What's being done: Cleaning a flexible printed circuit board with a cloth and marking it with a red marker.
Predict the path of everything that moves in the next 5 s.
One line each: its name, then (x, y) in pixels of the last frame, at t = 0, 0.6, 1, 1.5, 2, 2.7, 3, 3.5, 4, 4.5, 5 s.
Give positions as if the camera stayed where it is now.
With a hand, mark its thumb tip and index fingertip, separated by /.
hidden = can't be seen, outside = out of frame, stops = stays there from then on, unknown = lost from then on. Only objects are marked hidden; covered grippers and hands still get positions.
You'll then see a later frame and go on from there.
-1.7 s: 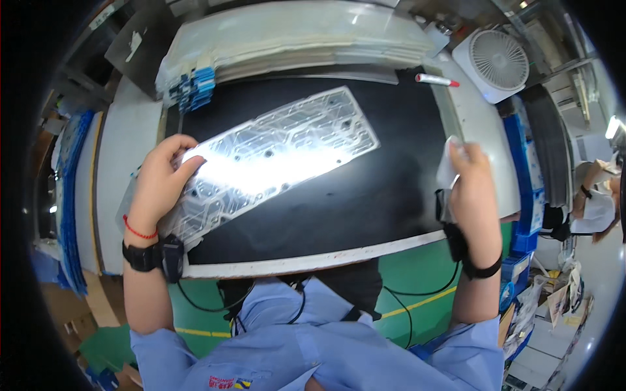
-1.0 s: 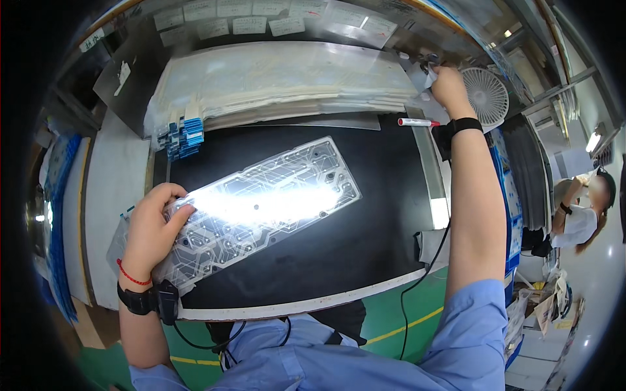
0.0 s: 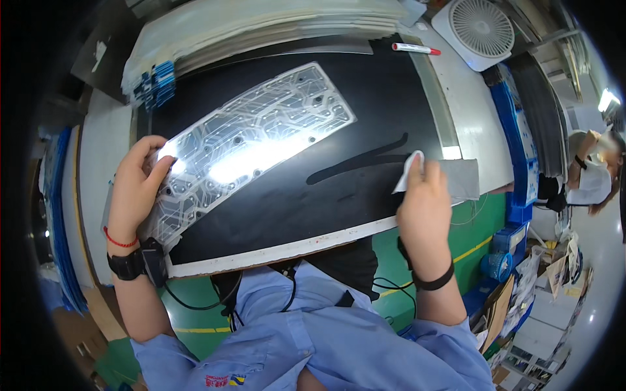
transparent flexible circuit sheet: (239, 152) (232, 151) (228, 157) (229, 157) (238, 167) (239, 164) (239, 165) (237, 167) (238, 163) stops
white wiping cloth: (407, 173) (341, 175) (363, 173) (377, 183) (387, 154) (355, 160) (355, 145) (273, 191) (243, 188) (269, 195) (372, 151)
left hand: (165, 158)/(163, 148) (170, 155)/(166, 143) (169, 155)/(164, 142) (170, 158)/(164, 145) (176, 169)/(170, 154) (178, 165)/(172, 150) (177, 168)/(172, 151) (176, 169)/(169, 153) (178, 165)/(173, 148) (178, 164)/(173, 147) (172, 157)/(175, 146)
right hand: (404, 179)/(409, 156) (342, 191)/(344, 171) (356, 181)/(356, 158) (383, 193)/(378, 166) (404, 168)/(386, 133) (370, 173)/(357, 136) (372, 157)/(347, 124) (290, 200)/(278, 174) (261, 212)/(256, 191) (280, 206)/(271, 175) (384, 166)/(372, 131)

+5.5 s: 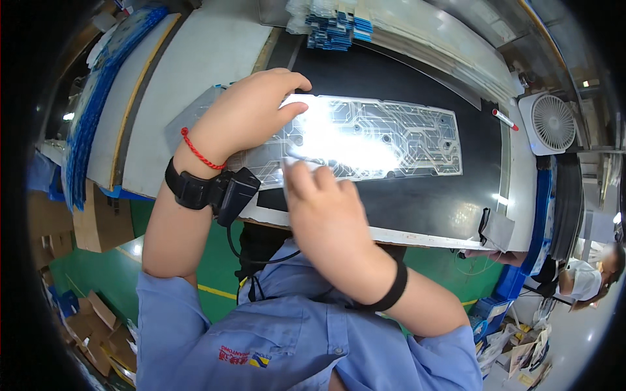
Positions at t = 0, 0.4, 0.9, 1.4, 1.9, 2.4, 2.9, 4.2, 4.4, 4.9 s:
transparent flexible circuit sheet: (354, 140) (347, 139) (343, 137) (334, 139) (332, 140) (330, 141) (330, 140) (336, 137) stops
white wiping cloth: (296, 167) (324, 176) (330, 162) (392, 180) (382, 191) (367, 200) (338, 194) (333, 182) (270, 181) (242, 182)
left hand: (298, 105)/(300, 86) (298, 111)/(298, 92) (297, 110)/(296, 93) (181, 119)/(183, 104) (165, 138)/(180, 117) (184, 141)/(196, 125) (181, 139)/(193, 123) (192, 135)/(204, 119) (200, 141)/(200, 121) (207, 143)/(204, 121)
right hand: (308, 200)/(311, 183) (335, 199)/(337, 175) (339, 199)/(342, 175) (395, 195)/(398, 170) (382, 207)/(380, 170) (370, 215)/(366, 178) (351, 217)/(341, 179) (342, 209)/(324, 180) (283, 216)/(262, 183) (252, 213)/(236, 192)

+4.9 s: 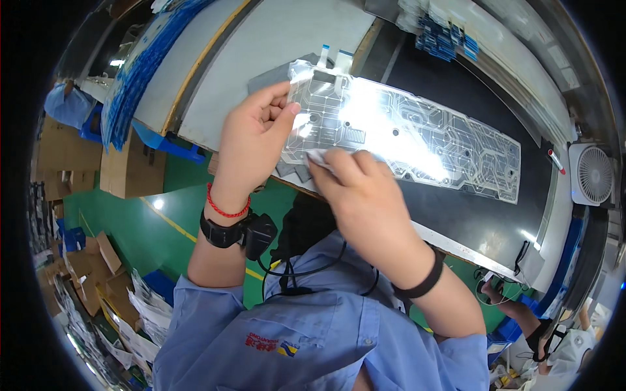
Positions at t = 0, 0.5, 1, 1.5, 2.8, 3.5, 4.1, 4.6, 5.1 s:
transparent flexible circuit sheet: (419, 138) (418, 138) (415, 138) (416, 140) (411, 137) (420, 137) (424, 119) (471, 176) (467, 176)
white wiping cloth: (317, 158) (411, 177) (446, 194) (414, 164) (512, 198) (540, 226) stops
red-capped white marker: (557, 161) (557, 161) (557, 161) (557, 161) (557, 161) (557, 161) (563, 157) (560, 250) (523, 246)
left hand: (297, 108)/(296, 86) (289, 104)/(291, 87) (284, 102)/(289, 86) (279, 106)/(271, 87) (285, 100)/(281, 79) (268, 98)/(268, 84) (268, 94)/(272, 77) (384, 139)/(372, 99) (383, 146)/(374, 93)
right hand: (329, 192)/(318, 166) (415, 208)/(404, 174) (445, 222)/(439, 188) (401, 198)/(400, 175) (505, 224)/(509, 190) (559, 193)/(568, 178) (564, 163)/(565, 148) (560, 256)/(562, 251) (524, 254)/(527, 245)

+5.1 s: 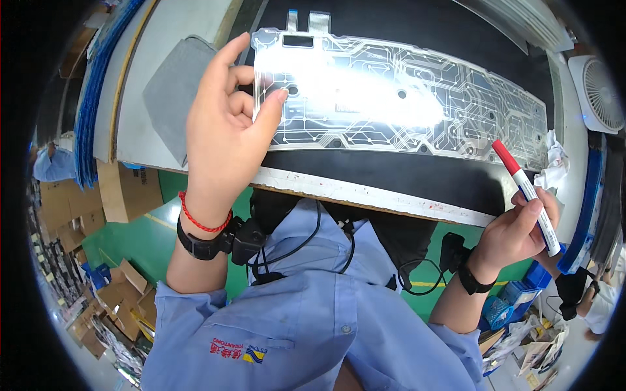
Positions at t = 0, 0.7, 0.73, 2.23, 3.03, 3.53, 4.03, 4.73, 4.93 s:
red-capped white marker: (526, 195) (505, 195) (504, 195) (456, 184) stops
left hand: (279, 97)/(249, 43) (278, 94)/(255, 45) (277, 94)/(255, 45) (294, 164)/(300, 149) (211, 144)/(222, 92) (213, 113)/(227, 70) (284, 158)/(290, 111) (291, 181)/(289, 136) (291, 179)/(286, 139)
right hand: (535, 203)/(538, 189) (520, 192)/(524, 179) (518, 192)/(523, 179) (449, 195)/(472, 178) (444, 191)/(461, 184) (443, 193)/(461, 187) (440, 193)/(462, 188) stops

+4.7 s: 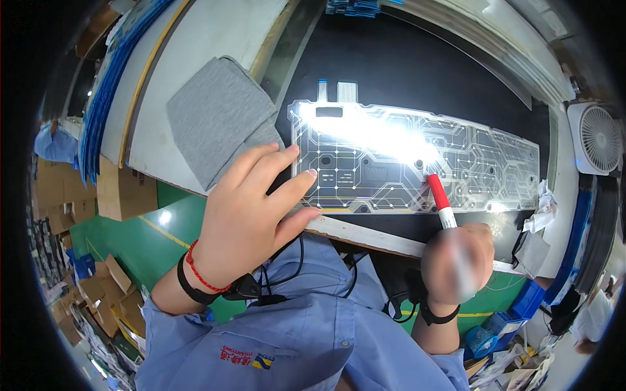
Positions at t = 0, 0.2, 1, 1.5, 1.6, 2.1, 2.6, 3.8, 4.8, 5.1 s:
white wiping cloth: (542, 208) (542, 208) (542, 208) (542, 208) (542, 208) (541, 206) (544, 223) (556, 237) (574, 188) (586, 141)
red-capped white marker: (451, 232) (451, 234) (448, 236) (501, 244) (566, 231) (558, 204) stops
left hand: (306, 217)/(311, 176) (306, 215)/(307, 178) (316, 193)/(329, 147) (294, 180)/(292, 167) (290, 178)/(289, 172) (293, 189)/(282, 188) (289, 175)/(280, 183) (281, 170)/(276, 178) (287, 178)/(278, 186) (288, 182)/(279, 189)
right hand: (439, 236)/(456, 234) (438, 236)/(455, 233) (436, 239)/(455, 236) (482, 267)/(509, 243) (553, 233)/(565, 217) (542, 205)/(548, 191) (556, 226)/(563, 210) (565, 227)/(560, 240) (602, 165)/(593, 170) (593, 119)/(595, 107)

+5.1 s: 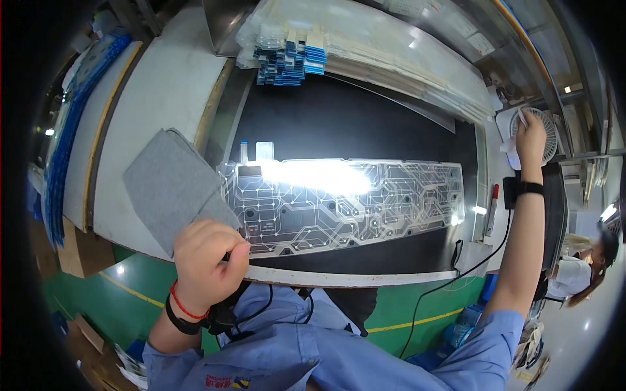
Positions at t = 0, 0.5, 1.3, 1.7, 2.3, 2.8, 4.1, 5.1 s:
white wiping cloth: (515, 142) (511, 102) (303, 196) (296, 170) (298, 186) (340, 205) (390, 234) (363, 242)
left hand: (242, 243)/(236, 250) (234, 249)/(230, 255) (212, 221)/(222, 181) (210, 227)/(223, 175) (211, 224)/(215, 173) (207, 223)/(213, 177) (207, 212)/(213, 174) (206, 214)/(212, 174)
right hand: (521, 121)/(523, 109) (512, 101)/(510, 88) (339, 207)/(305, 185) (291, 215)/(276, 187) (268, 226)/(259, 208) (308, 248)/(291, 213) (379, 255)/(392, 219) (317, 249)/(317, 215)

